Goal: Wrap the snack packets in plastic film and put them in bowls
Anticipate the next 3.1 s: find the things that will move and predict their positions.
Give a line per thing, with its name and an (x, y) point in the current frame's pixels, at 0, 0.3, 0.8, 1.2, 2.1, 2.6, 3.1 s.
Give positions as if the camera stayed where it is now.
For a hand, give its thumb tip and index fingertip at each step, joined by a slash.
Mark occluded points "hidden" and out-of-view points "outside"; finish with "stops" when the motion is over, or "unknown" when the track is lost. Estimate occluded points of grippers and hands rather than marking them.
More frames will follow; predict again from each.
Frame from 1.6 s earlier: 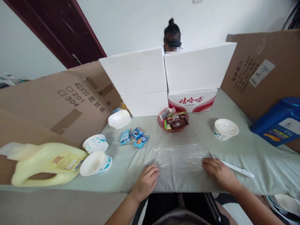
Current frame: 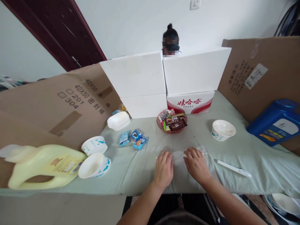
clear plastic film: (180, 157) (181, 159) (177, 159) (185, 170) (184, 164) stops
left hand: (171, 162)/(172, 154) (178, 170)/(175, 155) (183, 176)/(183, 164) (191, 190)/(193, 190) (178, 163)/(183, 159) (182, 165)/(186, 160) (183, 165)/(186, 160)
right hand: (186, 157)/(184, 153) (188, 160)/(187, 149) (200, 158)/(196, 152) (197, 174)/(189, 170) (191, 176)/(186, 174) (196, 178)/(190, 179) (188, 185)/(185, 182)

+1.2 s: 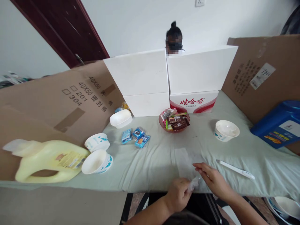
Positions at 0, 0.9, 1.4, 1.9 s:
clear plastic film: (187, 169) (185, 163) stops
left hand: (193, 189)/(195, 189) (180, 161)/(185, 158) (184, 164)/(188, 159) (184, 164)/(188, 159)
right hand: (199, 173)/(191, 169) (193, 175)/(187, 173) (198, 177)/(192, 178) (189, 183)/(187, 181)

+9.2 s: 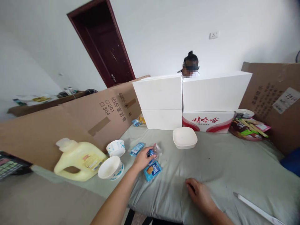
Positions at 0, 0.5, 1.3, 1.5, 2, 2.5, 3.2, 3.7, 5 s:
clear plastic film: (156, 151) (181, 176) (178, 178) (179, 177) (180, 175) (186, 179) (193, 186) (194, 186) (186, 182)
blue and red-brown snack packets: (154, 152) (179, 175) (178, 177) (178, 177) (179, 175) (183, 177) (191, 185) (192, 185) (188, 184)
white paper bowl with teal pattern: (111, 169) (111, 169) (162, 166) (193, 171) (221, 143) stops
left hand: (154, 155)/(154, 148) (185, 185)/(180, 164) (156, 182)/(160, 182) (184, 189)/(190, 183) (178, 187)/(180, 172) (176, 173)/(176, 169) (189, 194)/(196, 187) (190, 196)/(194, 191) (182, 185)/(184, 175)
right hand: (188, 185)/(185, 186) (189, 184)/(187, 184) (186, 195)/(183, 179) (204, 185)/(199, 183) (222, 152)/(222, 145) (195, 183)/(195, 172) (210, 195)/(204, 189) (214, 195)/(208, 188) (198, 188)/(194, 178)

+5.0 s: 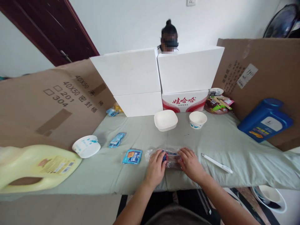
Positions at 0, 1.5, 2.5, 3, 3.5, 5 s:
clear plastic film: (169, 159) (164, 158) (164, 165) (171, 162) (171, 166) (171, 154)
blue and red-brown snack packets: (171, 159) (169, 165) (167, 116) stops
left hand: (165, 161)/(167, 153) (161, 172)/(167, 161) (164, 123)/(166, 119) (160, 189)/(164, 172) (148, 186)/(151, 189) (173, 158)/(172, 144)
right hand: (179, 160)/(176, 153) (185, 161)/(180, 153) (184, 162)/(180, 153) (191, 162)/(191, 154) (198, 189)/(192, 188) (172, 155)/(172, 144)

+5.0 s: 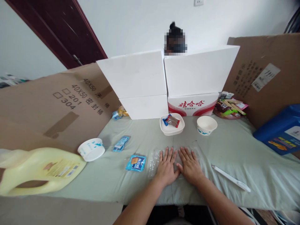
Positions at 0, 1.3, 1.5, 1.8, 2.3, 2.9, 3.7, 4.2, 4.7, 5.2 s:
clear plastic film: (176, 162) (175, 156) (174, 156) (175, 155) (177, 156) (176, 167) (178, 173) (178, 172) (177, 167) (174, 169)
left hand: (179, 167)/(177, 151) (154, 152)/(155, 150) (154, 153)/(155, 150) (170, 155)/(171, 151) (184, 171)/(183, 154) (193, 194)/(185, 167) (173, 169)/(174, 172) (172, 170)/(170, 162) (185, 196)/(185, 184) (174, 179)/(169, 160)
right hand: (177, 164)/(178, 151) (193, 150)/(190, 150) (192, 153)/(190, 152) (192, 153)/(190, 152) (195, 152)/(197, 150) (195, 168)/(193, 164) (192, 183)/(185, 184) (187, 198)/(179, 186) (184, 192)/(178, 188) (176, 163)/(177, 165)

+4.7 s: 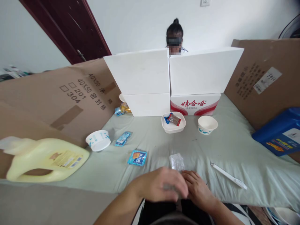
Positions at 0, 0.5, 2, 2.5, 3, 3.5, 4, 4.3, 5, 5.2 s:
clear plastic film: (177, 163) (173, 165) (189, 157) (204, 123) hidden hidden hidden hidden hidden hidden
light blue biscuit packet: (137, 157) (137, 157) (137, 157) (137, 157) (140, 158) (150, 158) (176, 168) (178, 164) (174, 162) (175, 163)
white utility knife: (229, 176) (229, 176) (229, 176) (229, 176) (229, 176) (229, 176) (229, 176) (229, 176) (185, 166) (191, 167)
left hand: (184, 189)/(184, 178) (174, 174)/(170, 156) unknown
right hand: (183, 186)/(177, 183) (176, 159)/(177, 161) (192, 147)/(191, 151) (201, 120)/(203, 119) unknown

